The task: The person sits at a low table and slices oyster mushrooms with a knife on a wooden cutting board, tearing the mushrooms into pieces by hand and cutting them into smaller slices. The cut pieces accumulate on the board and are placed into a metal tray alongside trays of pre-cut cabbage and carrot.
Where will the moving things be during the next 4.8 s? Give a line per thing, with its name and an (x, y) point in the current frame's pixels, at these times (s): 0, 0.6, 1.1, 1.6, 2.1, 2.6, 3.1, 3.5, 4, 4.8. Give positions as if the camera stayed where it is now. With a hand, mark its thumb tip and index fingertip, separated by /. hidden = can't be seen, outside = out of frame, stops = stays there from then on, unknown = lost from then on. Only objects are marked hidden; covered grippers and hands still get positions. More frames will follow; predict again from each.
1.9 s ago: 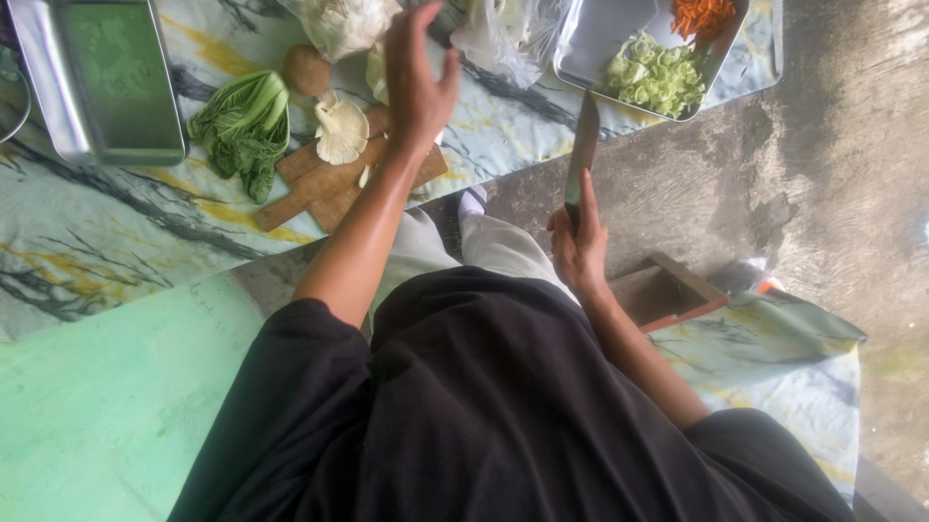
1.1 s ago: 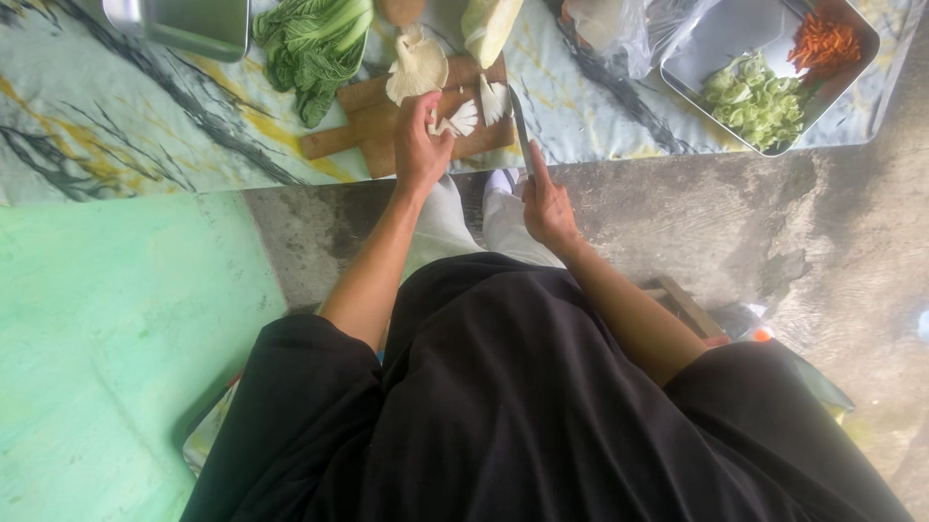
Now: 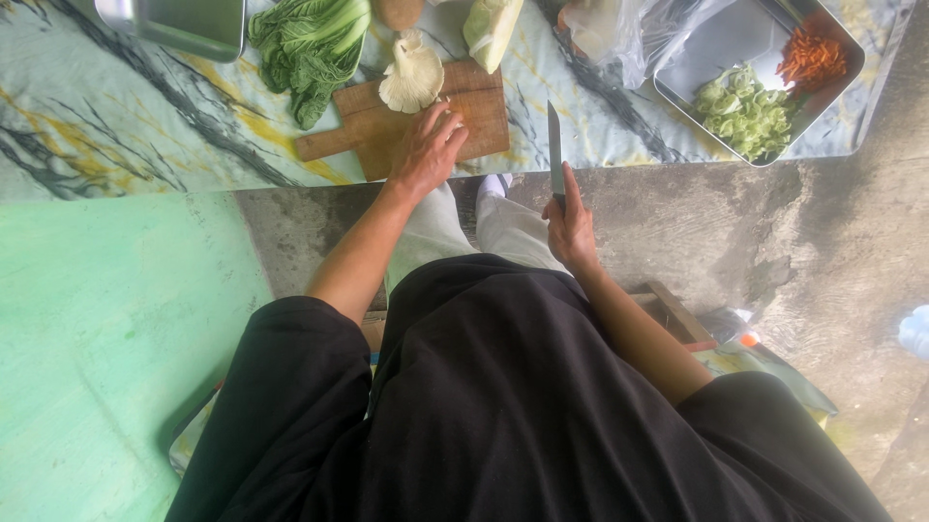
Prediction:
kitchen knife with black handle: (556, 160) (553, 155) (536, 155) (447, 129) (379, 135) (425, 116) (426, 102) (425, 100) (435, 100) (388, 98)
large oyster mushroom: (411, 75) (411, 75) (424, 68) (416, 113) (410, 99) (428, 90) (428, 87) (418, 84) (413, 106) (430, 111)
small white oyster mushroom piece: hidden (443, 123) (442, 82) stops
left hand: (454, 139)/(459, 132) (439, 145)/(426, 119) (412, 73)/(385, 56) (382, 140)/(379, 111) (363, 127)/(357, 101) (378, 106)/(376, 81) (378, 94)/(375, 69) (369, 89)/(353, 67) (365, 94)/(343, 59) (355, 80)/(335, 62)
right hand: (555, 203)/(567, 162) (553, 199)/(565, 158) (543, 204)/(552, 159) (466, 184)/(463, 134) (406, 184)/(390, 143) (467, 144)/(440, 122) (481, 138)/(439, 108) (460, 130)/(444, 103) (470, 144)/(455, 108) (425, 149)/(400, 94)

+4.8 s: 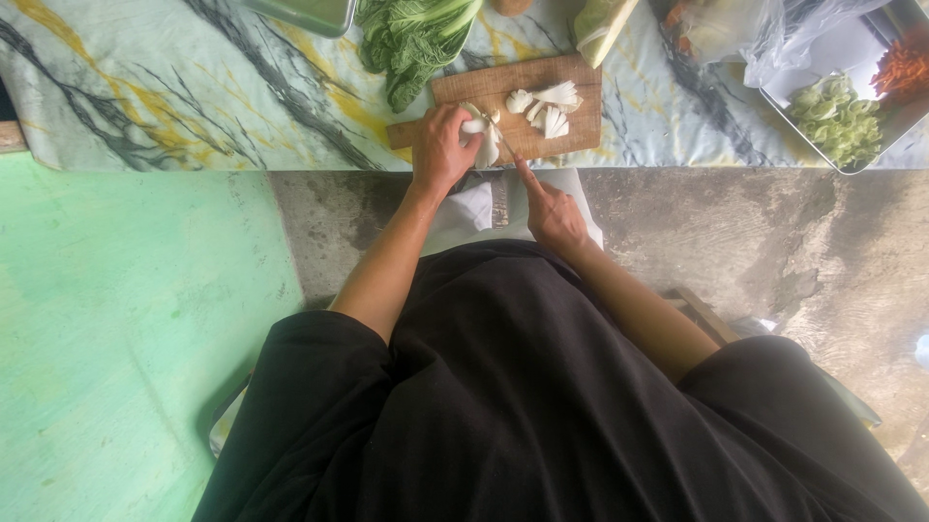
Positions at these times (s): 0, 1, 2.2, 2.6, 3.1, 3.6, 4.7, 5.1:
kitchen knife with black handle: (511, 152) (503, 147) (499, 139) (496, 131) (495, 132) (503, 146) (513, 149) (555, 146)
large oyster mushroom: (483, 135) (478, 138) (480, 133) (479, 131) (480, 132) (481, 130) (472, 119) (443, 86)
cut oyster mushroom wedge: hidden hidden hidden hidden hidden hidden (486, 137) (503, 126)
left hand: (479, 133)/(468, 119) (477, 126)/(470, 116) (476, 122)/(474, 119) (472, 120)/(472, 114) (471, 121)/(469, 114) (472, 119)/(469, 112) (467, 133)/(461, 130) (506, 129)/(509, 122)
right hand: (536, 195)/(523, 150) (516, 191)/(517, 147) (513, 182)/(514, 140) (510, 172)/(511, 130) (508, 173)/(508, 127) (516, 182)/(516, 137) (530, 197)/(530, 148) (558, 191)/(570, 143)

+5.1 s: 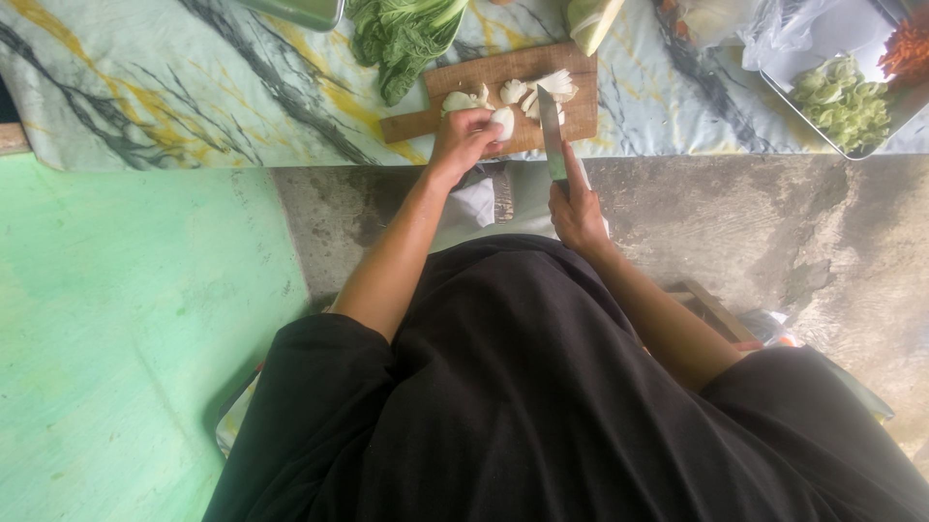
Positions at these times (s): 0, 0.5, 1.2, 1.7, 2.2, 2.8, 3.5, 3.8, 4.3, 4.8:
kitchen knife with black handle: (553, 142) (537, 151) (521, 142) (518, 125) (517, 125) (561, 114) (540, 120) (548, 116) (542, 115) (543, 110)
cut oyster mushroom wedge: (501, 123) (497, 122) (502, 114) (503, 102) (504, 100) (516, 95) hidden hidden hidden hidden
left hand: (504, 126)/(507, 119) (498, 134)/(494, 107) (491, 129)/(491, 126) (493, 119)/(495, 112) (488, 117)/(486, 113) (496, 83)/(505, 65) (504, 61)/(506, 38) (507, 74)/(509, 59) (503, 97)/(506, 85) (503, 87)/(503, 81)
right hand: (557, 187)/(568, 139) (545, 200)/(552, 151) (553, 177)/(533, 142) (559, 163)/(537, 128) (553, 167)/(535, 128) (568, 163)/(566, 127) (563, 165)/(557, 129) (565, 171)/(567, 125) (560, 168)/(560, 127) (557, 159)/(556, 112)

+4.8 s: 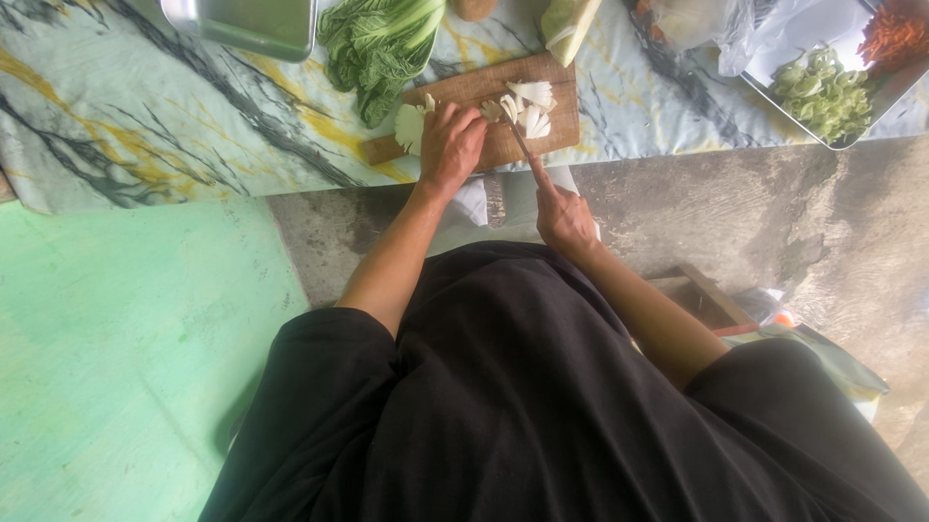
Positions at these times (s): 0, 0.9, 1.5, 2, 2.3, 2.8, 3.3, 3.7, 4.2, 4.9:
kitchen knife with black handle: (525, 148) (513, 133) (524, 134) (566, 136) (581, 142) (570, 136) (563, 132) (522, 147) (510, 134) (502, 115)
small white oyster mushroom piece: (533, 93) (533, 93) (533, 93) (533, 93) (530, 88) (518, 87) (507, 100) (480, 115) (487, 107) (486, 92)
left hand: (486, 128)/(485, 122) (485, 124)/(485, 118) (478, 135)/(482, 114) (503, 103)/(504, 87) (519, 88)/(515, 78) (510, 92)/(505, 83) (507, 99)/(508, 88) (476, 104)/(464, 89) (479, 123)/(481, 114) (483, 113)/(483, 106)
right hand: (542, 192)/(538, 150) (543, 172)/(530, 138) (547, 181)/(543, 141) (575, 183)/(582, 143) (585, 190)/(597, 147) (576, 185)/(587, 141) (572, 182)/(579, 141) (540, 187)/(536, 145) (540, 171)/(515, 128) (535, 153)/(514, 110)

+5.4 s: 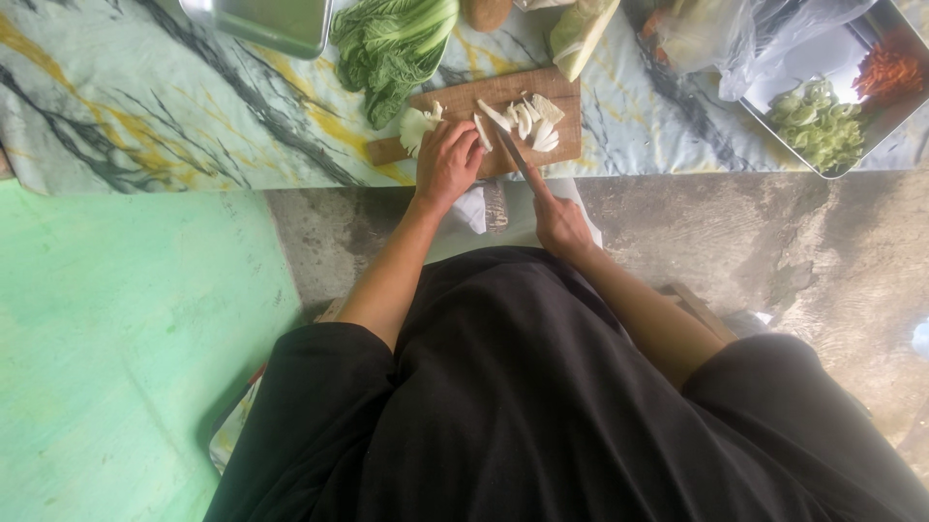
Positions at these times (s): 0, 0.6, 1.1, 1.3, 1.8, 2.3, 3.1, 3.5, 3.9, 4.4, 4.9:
kitchen knife with black handle: (515, 155) (589, 161) (593, 173) (597, 175) (596, 171) (519, 166) (492, 148) (487, 144) (485, 141) (521, 151) (589, 145)
left hand: (482, 149)/(477, 136) (516, 143)/(508, 132) (515, 143)/(525, 128) (533, 134)/(534, 107) (538, 111)/(545, 112) (473, 157)/(476, 145) (464, 160)/(474, 140) (464, 161)/(472, 140) (475, 160)/(473, 140) (488, 141)/(489, 123) (534, 127)/(535, 99)
right hand: (537, 200)/(535, 162) (589, 206)/(604, 164) (589, 218)/(609, 180) (590, 219)/(613, 181) (589, 217)/(613, 178) (532, 211)/(540, 169) (513, 200)/(509, 154) (512, 200)/(503, 153) (507, 193)/(503, 146) (533, 199)/(535, 156) (585, 192)/(604, 151)

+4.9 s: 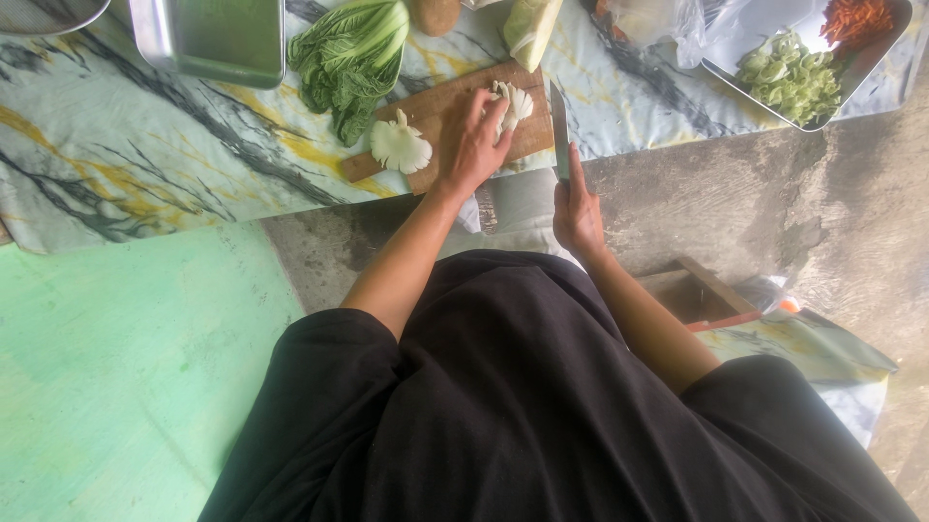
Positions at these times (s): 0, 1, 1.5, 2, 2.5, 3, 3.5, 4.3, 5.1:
kitchen knife with black handle: (562, 141) (558, 147) (586, 149) (574, 147) (555, 98) (544, 96) (574, 91) (569, 111) (491, 154)
left hand: (505, 131)/(501, 104) (478, 115)/(473, 99) (514, 108)/(515, 90) (528, 109)/(524, 103) (504, 159)/(511, 154) (490, 164)/(495, 154) (460, 114)/(459, 89) (508, 103)/(504, 82) (410, 153)/(389, 113)
right hand: (565, 187)/(577, 144) (559, 194)/(576, 150) (575, 196)/(602, 154) (563, 196)/(591, 154) (510, 167)/(579, 88) (503, 152)/(541, 77) (543, 151)/(583, 99) (548, 166)/(585, 109) (510, 198)/(513, 146)

